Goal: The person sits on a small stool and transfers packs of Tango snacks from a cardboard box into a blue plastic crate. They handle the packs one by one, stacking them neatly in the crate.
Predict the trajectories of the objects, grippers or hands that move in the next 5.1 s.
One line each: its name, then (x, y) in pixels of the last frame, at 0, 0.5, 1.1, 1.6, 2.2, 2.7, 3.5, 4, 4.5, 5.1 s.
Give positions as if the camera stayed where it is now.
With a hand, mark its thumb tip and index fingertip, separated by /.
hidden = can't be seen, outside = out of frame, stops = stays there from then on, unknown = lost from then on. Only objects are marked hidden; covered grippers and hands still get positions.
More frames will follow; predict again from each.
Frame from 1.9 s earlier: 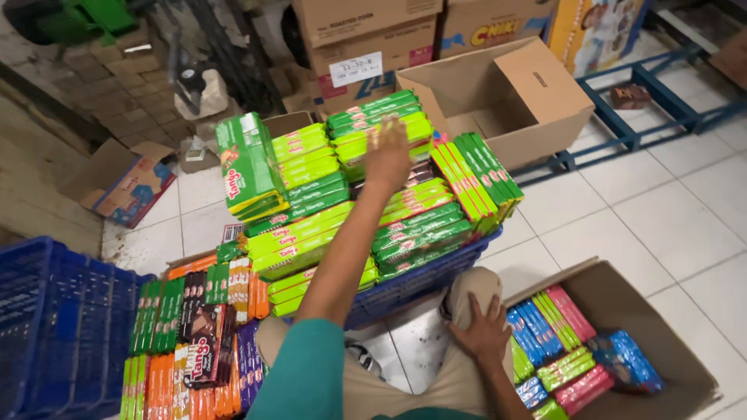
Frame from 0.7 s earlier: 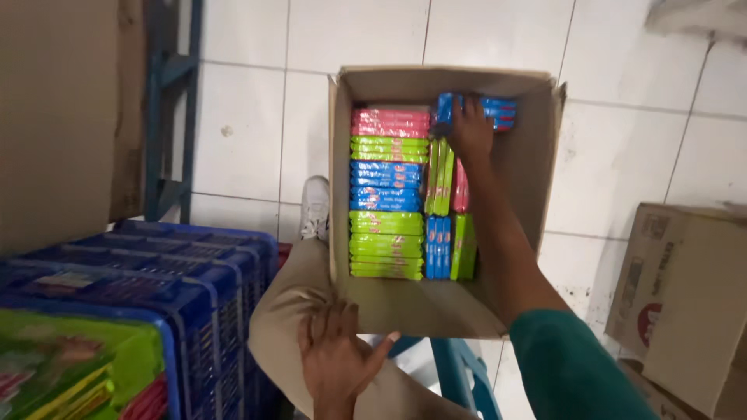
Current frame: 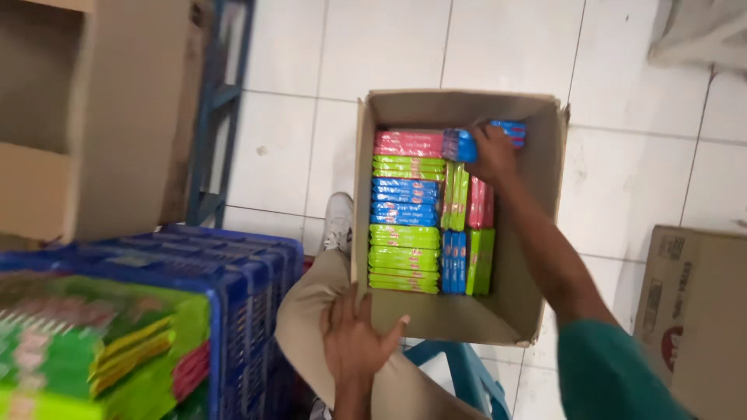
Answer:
bunch of blue Tango wafer packs: (465, 145) (379, 281) outside outside outside outside stops
bunch of blue Tango wafer packs: (509, 133) (509, 133) (509, 133) (509, 133) (509, 133) (509, 133) (474, 132) (467, 140) (409, 179) outside
left hand: (405, 318)/(370, 294) (372, 363)/(311, 346) outside outside outside (314, 341)/(306, 325) (356, 317)/(334, 301) (356, 310)/(335, 301) (339, 311)/(322, 298) outside
right hand: (467, 164)/(467, 126) (430, 308)/(414, 247) outside/(179, 417) (306, 384)/(289, 343) (308, 379)/(289, 342) (375, 300)/(374, 279) (478, 150)/(477, 120) (475, 152)/(478, 134) (438, 204)/(435, 137) outside

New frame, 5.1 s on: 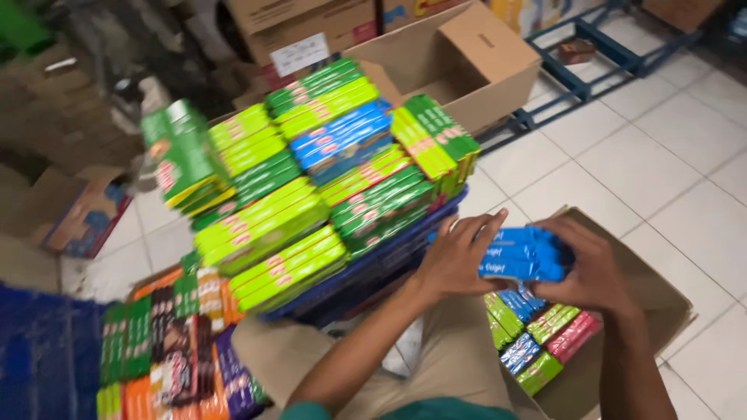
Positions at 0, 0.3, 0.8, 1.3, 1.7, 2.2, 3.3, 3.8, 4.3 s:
bunch of blue Tango wafer packs: (514, 254) (438, 193) (382, 156) (364, 157) stops
bunch of lime-green Tango packs with red edges: (539, 372) (539, 372) (539, 372) (539, 372) (539, 372) (532, 378) (555, 368) (522, 275) (496, 116)
left hand: (513, 291)/(503, 212) (464, 215)/(447, 152) (406, 173)/(396, 128) (381, 165)/(372, 134) (486, 304)/(493, 284) (501, 349)/(496, 328) (508, 344)/(496, 322) (492, 268)/(484, 237) (477, 160)/(486, 80)
right hand: (533, 284)/(532, 228) (484, 269)/(528, 215) (439, 313)/(450, 282) (435, 310)/(446, 282) (500, 322)/(510, 317) (519, 374)/(534, 373) (530, 361)/(548, 353) (536, 299)/(544, 269) (433, 281)/(456, 249)

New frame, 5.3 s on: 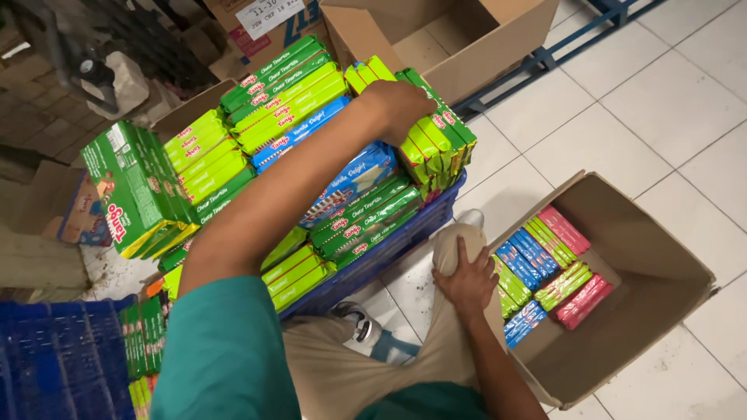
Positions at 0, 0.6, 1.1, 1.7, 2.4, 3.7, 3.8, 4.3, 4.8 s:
bunch of lime-green Tango packs with red edges: (399, 111) (384, 102) (374, 108) stops
bunch of blue Tango wafer packs: (523, 323) (523, 323) (523, 323) (518, 325) (520, 327) (497, 116) (477, 77) (424, 97) (426, 101)
left hand: (396, 130)/(426, 119) (434, 161)/(435, 113) (488, 265)/(493, 265) (504, 323)/(499, 299) (510, 318)/(498, 298) (521, 110)/(490, 40) (502, 54)/outside (444, 79)/(422, 63) (452, 77)/(437, 66)
right hand: (433, 271)/(461, 237) (427, 272)/(454, 237) (477, 284)/(482, 271) (513, 334)/(518, 327) (506, 326)/(535, 314) (436, 279)/(462, 248) (437, 275)/(463, 244) (430, 270)/(459, 239) (429, 272)/(456, 240)

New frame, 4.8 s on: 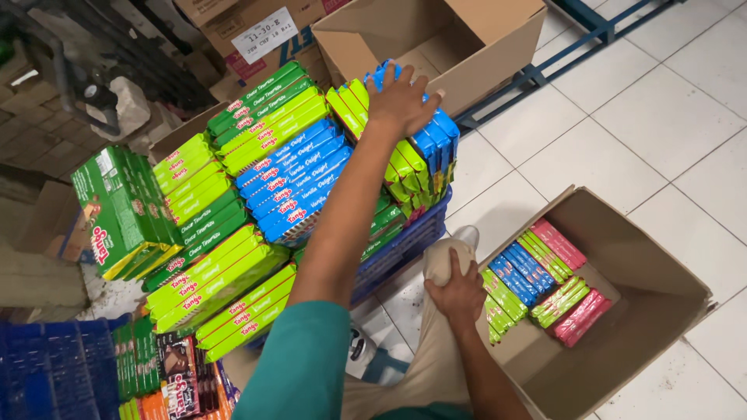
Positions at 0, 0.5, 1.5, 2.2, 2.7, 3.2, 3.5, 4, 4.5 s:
bunch of blue Tango wafer packs: (418, 114) (421, 112) (427, 126) stops
bunch of lime-green Tango wafer packs: (497, 313) (497, 313) (497, 313) (483, 312) (491, 303) (494, 302) (490, 302) (495, 296) (517, 294)
left hand: (441, 91)/(428, 81) (440, 101)/(436, 86) (473, 305)/(474, 293) (498, 314)/(483, 288) (496, 311)/(482, 285) (485, 316)/(476, 291) (481, 315)/(472, 290) (483, 310)/(470, 290) (468, 324)/(469, 275)
right hand: (426, 280)/(453, 248) (428, 281)/(454, 248) (482, 299)/(490, 291) (496, 317)/(509, 330) (506, 307)/(518, 328) (501, 312)/(523, 316) (502, 307)/(522, 318) (493, 302)/(519, 303) (537, 320)/(571, 302)

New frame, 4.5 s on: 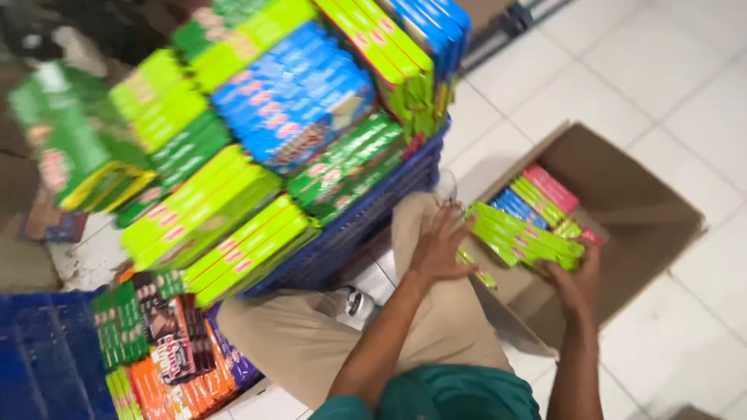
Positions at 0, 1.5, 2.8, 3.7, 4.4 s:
bunch of lime-green Tango wafer packs: (523, 237) (168, 100) (114, 84) (108, 103) (108, 103)
left hand: (476, 268)/(476, 218) (186, 88)/(147, 84) (194, 89)/(152, 69) (469, 253)/(469, 237) (490, 270)/(479, 260)
right hand: (544, 259)/(577, 240) (415, 255)/(427, 222) (413, 251)/(424, 221) (485, 258)/(492, 248) (478, 289)/(481, 272)

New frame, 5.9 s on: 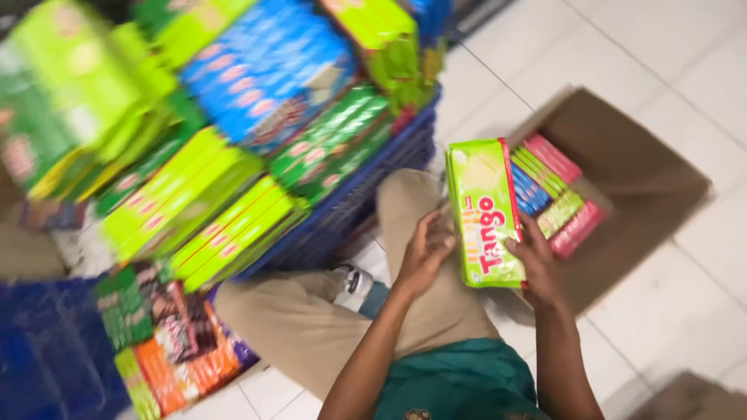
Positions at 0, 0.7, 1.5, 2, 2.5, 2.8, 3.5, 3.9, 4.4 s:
bunch of lime-green Tango packs with red edges: (486, 213) (190, 116) (137, 17) (152, 17) (152, 25) (139, 39) hidden hidden hidden
bunch of lime-green Tango wafer packs: (500, 214) (500, 214) (500, 214) (500, 214) (500, 214) (500, 214) (500, 214) (490, 214) (482, 214)
left hand: (449, 241)/(437, 211) (216, 125)/(182, 91) (276, 32)/outside (252, 62)/(256, 37) (251, 65)/(249, 38) (357, 110)/(343, 94) (471, 213)/(465, 206) (484, 199)/(477, 196) (483, 198)/(474, 198)
right hand: (505, 243)/(510, 211) (416, 219)/(423, 187) (413, 224)/(422, 189) (415, 223)/(425, 189) (412, 223)/(421, 188) (412, 215)/(421, 189) (495, 252)/(508, 247) (484, 239)/(497, 220) (475, 238)/(494, 224)

